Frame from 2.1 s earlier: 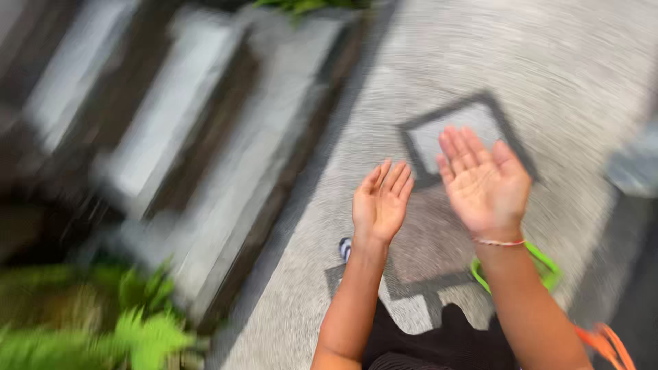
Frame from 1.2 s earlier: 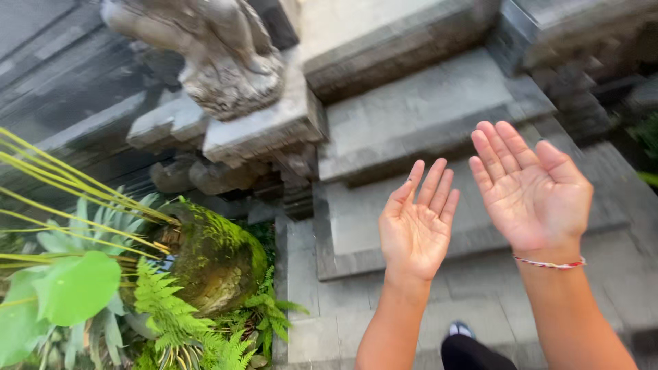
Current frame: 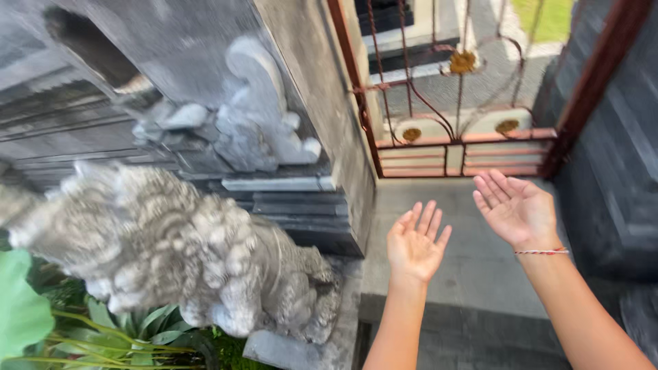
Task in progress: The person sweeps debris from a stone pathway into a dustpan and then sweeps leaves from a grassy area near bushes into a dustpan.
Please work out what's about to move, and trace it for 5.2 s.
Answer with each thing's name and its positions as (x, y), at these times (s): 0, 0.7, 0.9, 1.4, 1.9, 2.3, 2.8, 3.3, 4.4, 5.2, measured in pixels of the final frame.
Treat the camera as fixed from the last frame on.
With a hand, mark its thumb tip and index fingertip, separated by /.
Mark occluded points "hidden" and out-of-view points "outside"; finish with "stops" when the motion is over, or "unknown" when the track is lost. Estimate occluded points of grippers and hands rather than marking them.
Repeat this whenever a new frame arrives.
red metal gate: (463, 87) (423, 53) (426, 54) (443, 46) outside outside outside stops
blue-handled straw broom: hidden hidden hidden hidden hidden hidden hidden outside (219, 133) (211, 75)
left hand: (409, 211)/(420, 198) (350, 91)/(360, 93) (359, 62)/(371, 74) (373, 22)/(377, 23) outside outside outside outside (209, 110)/(217, 122) (213, 67)/(206, 75)
right hand: (511, 177)/(490, 168) (372, 103)/(369, 106) (374, 104)/(371, 107) (382, 88)/(377, 91) (416, 2)/(409, 7) outside outside outside (207, 54)/(206, 58) (210, 83)/(212, 83)

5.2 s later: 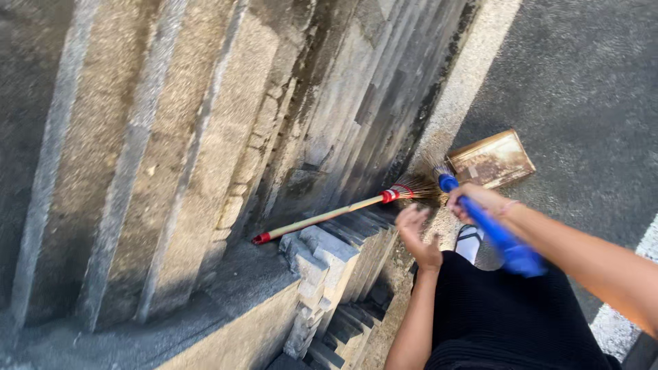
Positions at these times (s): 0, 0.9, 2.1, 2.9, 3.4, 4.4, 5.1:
blue-handled straw broom: (471, 209) outside outside outside outside outside outside
rusty metal dustpan with wooden handle: (489, 162) (501, 169) outside outside outside outside outside
left hand: (451, 233)/(423, 214) (568, 169)/(549, 168) outside outside outside outside outside
right hand: (449, 199)/(451, 204) outside outside outside outside outside outside

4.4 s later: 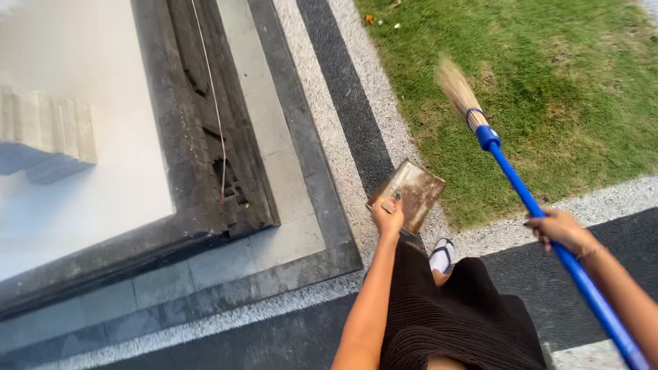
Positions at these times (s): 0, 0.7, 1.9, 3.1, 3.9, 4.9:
blue-handled straw broom: (522, 193) (519, 88) (390, 17) outside outside outside
rusty metal dustpan with wooden handle: (409, 196) (380, 148) (354, 109) outside outside outside
left hand: (400, 198)/(394, 208) (373, 166)/(369, 172) (357, 141)/(354, 143) (326, 7)/(324, 4) outside outside
right hand: (526, 223)/(525, 222) (560, 92)/(551, 84) (395, 16)/(392, 19) outside outside outside

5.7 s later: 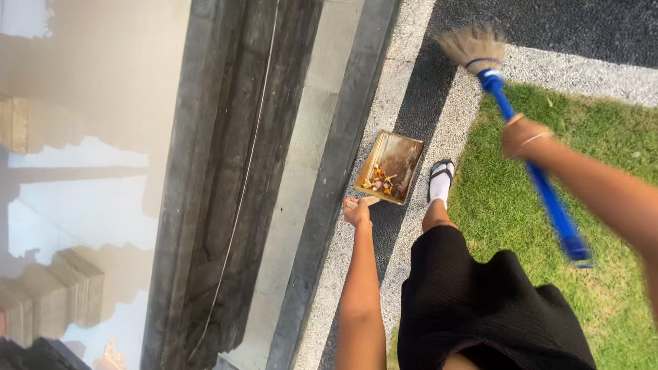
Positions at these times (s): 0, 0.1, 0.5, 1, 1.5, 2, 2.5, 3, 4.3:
blue-handled straw broom: (519, 139) (498, 164) (646, 154) (599, 200) (612, 183) outside outside outside hidden
rusty metal dustpan with wooden handle: (390, 168) (391, 151) (435, 101) (509, 69) (545, 58) outside outside outside outside
left hand: (360, 196)/(356, 197) (360, 184)/(356, 183) (398, 135)/(395, 133) (476, 77)/(474, 74) (507, 53)/(506, 50) (510, 16)/(509, 11) outside outside outside
right hand: (516, 149)/(525, 137) (496, 167)/(501, 155) (629, 236)/(631, 215) (608, 244)/(610, 233) (617, 181)/(624, 172) outside outside outside unknown

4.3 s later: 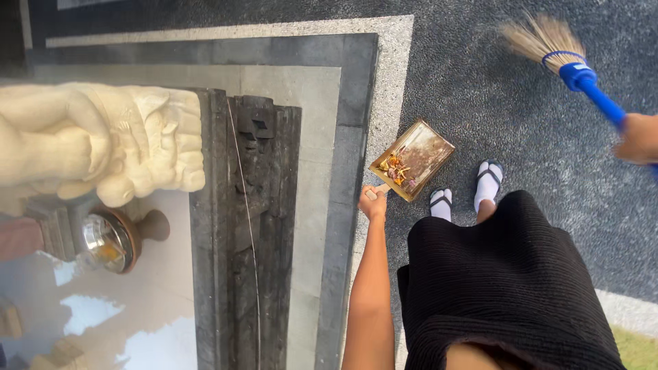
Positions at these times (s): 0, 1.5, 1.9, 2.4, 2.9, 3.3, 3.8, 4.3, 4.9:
rusty metal dustpan with wooden handle: (412, 160) outside outside hidden hidden hidden hidden hidden hidden
left hand: (379, 189)/(375, 189) outside unknown

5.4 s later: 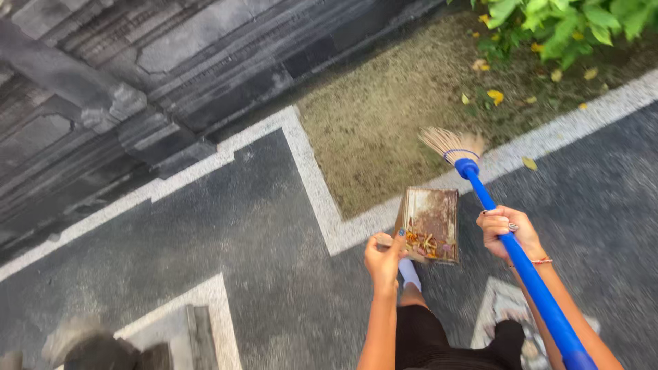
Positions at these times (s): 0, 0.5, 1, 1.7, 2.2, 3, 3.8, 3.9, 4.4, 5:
blue-handled straw broom: (501, 226) (438, 128) (490, 87) (446, 29) (443, 3) (447, 8) (461, 30) (464, 24) (464, 18) (447, 13)
rusty metal dustpan with wooden handle: (428, 225) (387, 122) (401, 83) (405, 35) (403, 23) (397, 25) stops
left hand: (400, 234)/(390, 238) (391, 107)/(383, 111) (390, 80)/(382, 84) (386, 28)/(381, 28) (383, 17)/(377, 17) (410, 7)/(410, 19) outside/(414, 6) outside/(411, 6) (408, 8)/(413, 13) (408, 6)/(413, 14)
right hand: (491, 211)/(498, 216) (428, 121)/(422, 122) (470, 84)/(473, 86) (441, 26)/(443, 30) outside/(442, 2) (442, 5)/(454, 3) (466, 21)/(476, 16) (468, 16)/(480, 8) (473, 5)/(485, 3) (441, 11)/(452, 12)

